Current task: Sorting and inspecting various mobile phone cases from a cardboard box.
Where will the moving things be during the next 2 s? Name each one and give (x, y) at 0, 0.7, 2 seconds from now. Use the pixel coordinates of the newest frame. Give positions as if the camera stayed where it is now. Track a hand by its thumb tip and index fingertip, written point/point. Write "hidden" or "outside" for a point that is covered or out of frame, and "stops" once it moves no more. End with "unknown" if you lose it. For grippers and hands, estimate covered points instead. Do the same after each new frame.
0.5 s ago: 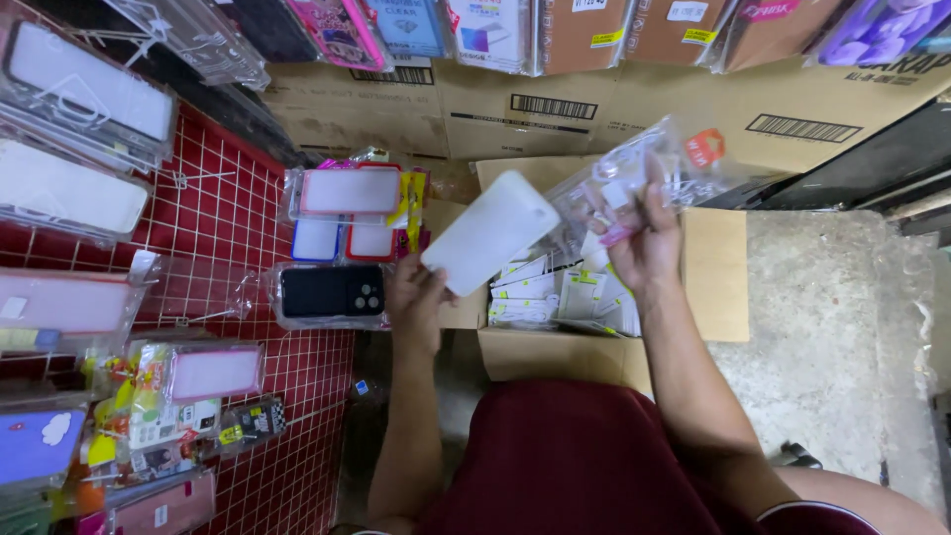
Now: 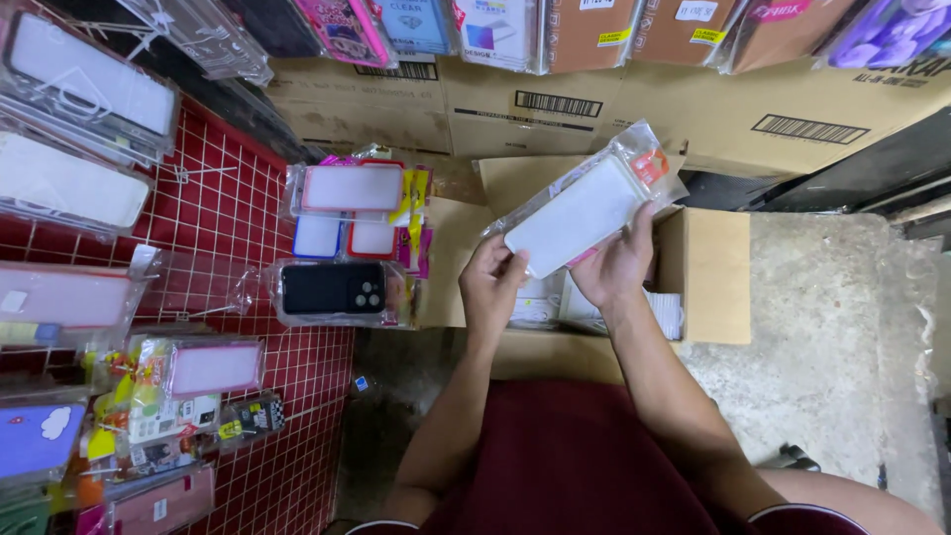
white translucent phone case: (574, 218) (479, 261) (326, 284)
clear plastic packaging bag with orange label: (594, 201) (483, 246) (329, 279)
left hand: (523, 252)/(515, 237) (429, 284)/(414, 264) (268, 278)/(247, 271)
right hand: (658, 206)/(590, 175) (535, 242)/(526, 214) (407, 284)/(426, 251)

